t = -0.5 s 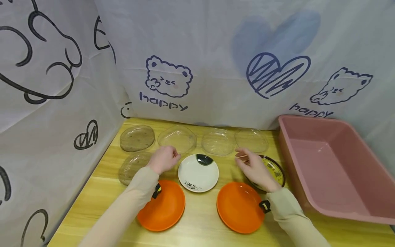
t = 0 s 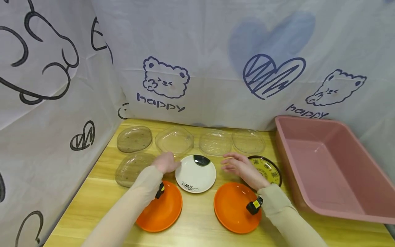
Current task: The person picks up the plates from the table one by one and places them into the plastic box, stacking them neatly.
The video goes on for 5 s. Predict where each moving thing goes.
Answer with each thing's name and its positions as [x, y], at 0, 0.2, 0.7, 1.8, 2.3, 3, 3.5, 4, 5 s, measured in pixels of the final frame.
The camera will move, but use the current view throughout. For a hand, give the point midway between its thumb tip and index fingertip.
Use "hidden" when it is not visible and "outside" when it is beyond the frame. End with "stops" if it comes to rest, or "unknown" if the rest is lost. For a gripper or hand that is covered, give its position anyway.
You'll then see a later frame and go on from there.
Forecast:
white plate with black patch: [196, 174] [196, 174] [196, 173] [196, 173] [200, 170] [210, 160] [216, 157] [221, 155] [232, 151]
left hand: [176, 162] [179, 164] [181, 167] [183, 166] [187, 163] [195, 157] [201, 155] [206, 153] [211, 147]
right hand: [223, 156] [221, 156] [219, 155] [221, 157] [226, 155] [224, 153] [223, 156] [227, 154] [236, 152]

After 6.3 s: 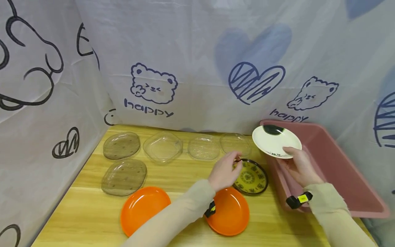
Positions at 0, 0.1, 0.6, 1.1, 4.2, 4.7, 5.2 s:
white plate with black patch: [276, 141] [281, 142] [301, 149] [306, 154] hidden [300, 174] [300, 174]
left hand: [239, 156] [245, 159] [274, 176] [289, 194] [284, 192] [258, 169] [228, 169]
right hand: [277, 142] [282, 143] [303, 149] [304, 156] unknown

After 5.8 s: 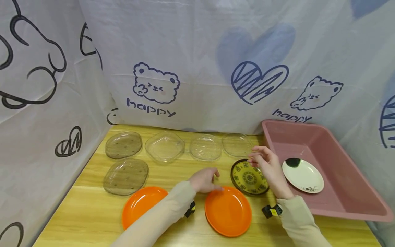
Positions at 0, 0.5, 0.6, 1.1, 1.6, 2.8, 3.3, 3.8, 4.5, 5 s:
orange plate: [228, 211] [228, 211] [228, 211] [226, 208] [221, 202] [213, 194] [214, 188] [219, 174] [223, 166] [227, 164]
left hand: [219, 180] [218, 187] [218, 188] [216, 186] [210, 183] [204, 175] [203, 170] [204, 159] [206, 153] [209, 153]
right hand: [248, 150] [239, 156] [239, 157] [237, 159] [236, 162] [236, 169] [235, 168] [235, 164] [236, 160] [235, 159]

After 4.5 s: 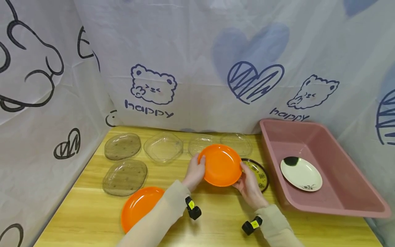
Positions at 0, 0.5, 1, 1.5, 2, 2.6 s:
orange plate: [220, 165] [225, 163] [227, 164] [231, 163] [243, 159] [265, 150]
left hand: [204, 153] [207, 152] [210, 155] [213, 154] [216, 153] [233, 158]
right hand: [233, 160] [233, 159] [235, 161] [238, 160] [250, 157] [272, 149]

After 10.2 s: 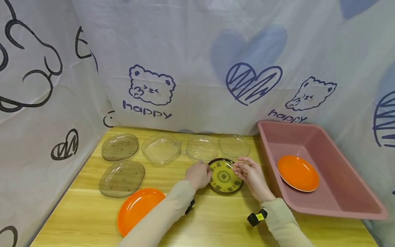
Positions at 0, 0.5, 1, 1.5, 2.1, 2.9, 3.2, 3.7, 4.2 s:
yellow patterned plate with dark rim: [224, 176] [225, 176] [225, 175] [223, 177] [222, 177] [219, 178] [218, 172] [219, 166] [223, 163]
left hand: [208, 171] [210, 163] [211, 165] [208, 165] [208, 164] [206, 158] [204, 154] [202, 152] [206, 152]

